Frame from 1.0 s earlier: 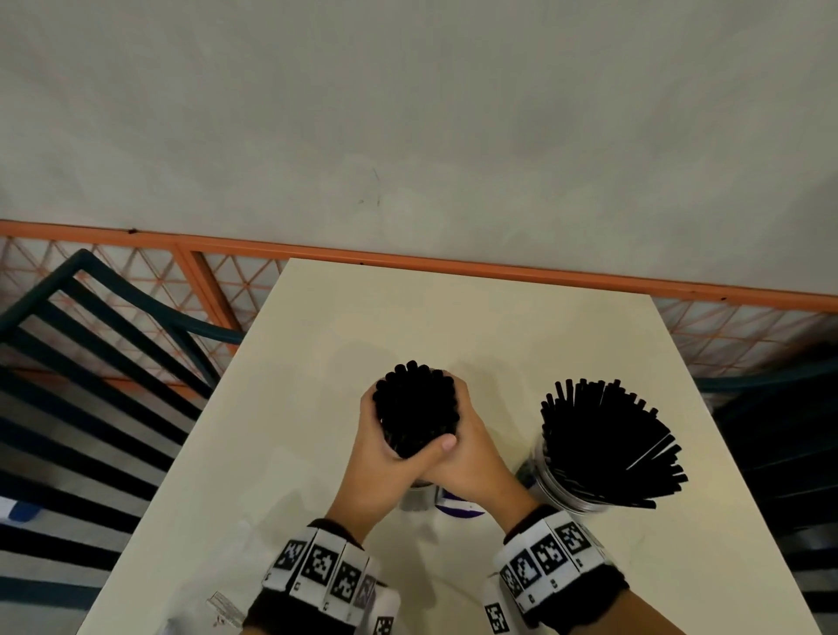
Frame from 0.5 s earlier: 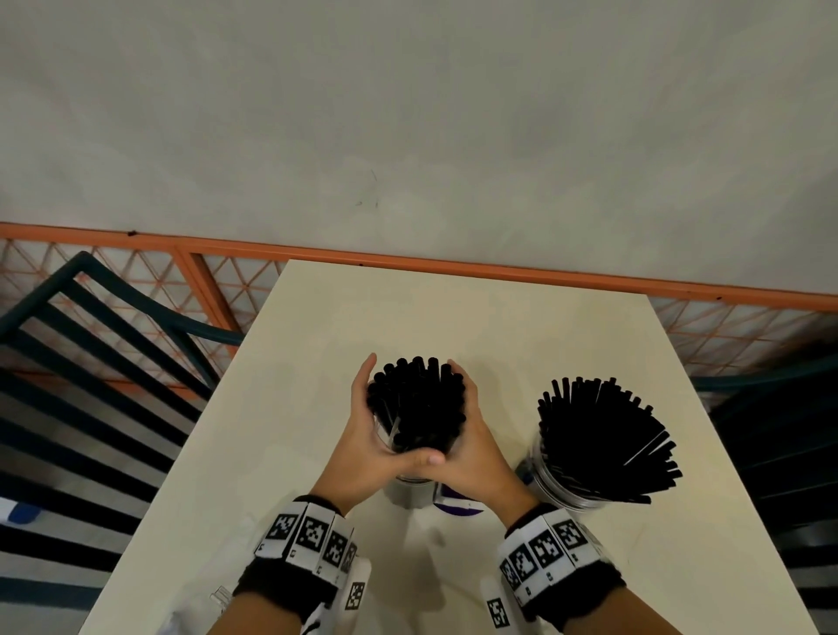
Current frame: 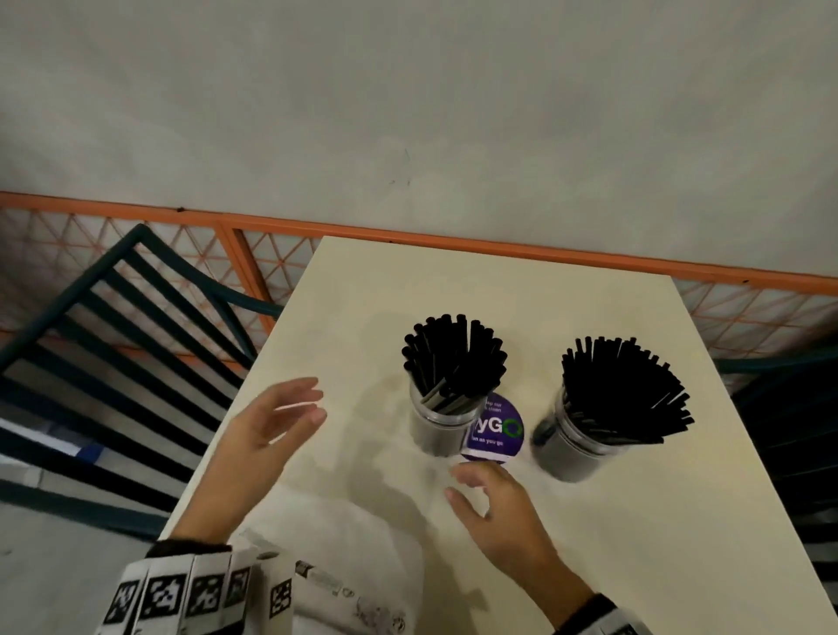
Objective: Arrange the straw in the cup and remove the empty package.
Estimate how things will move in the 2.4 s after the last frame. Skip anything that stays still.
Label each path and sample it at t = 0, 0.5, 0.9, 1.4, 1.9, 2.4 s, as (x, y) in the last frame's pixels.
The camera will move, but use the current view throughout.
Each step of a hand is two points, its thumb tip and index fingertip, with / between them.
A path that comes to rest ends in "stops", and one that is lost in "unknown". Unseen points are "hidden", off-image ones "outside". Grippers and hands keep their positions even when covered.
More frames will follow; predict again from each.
empty plastic package with printed label: (334, 576) (325, 612) outside outside outside outside
left hand: (325, 414)/(326, 386) (290, 626)/(267, 520) outside outside outside outside
right hand: (444, 490)/(448, 464) (396, 573)/(364, 549) outside outside outside/(273, 594) outside/(310, 609)

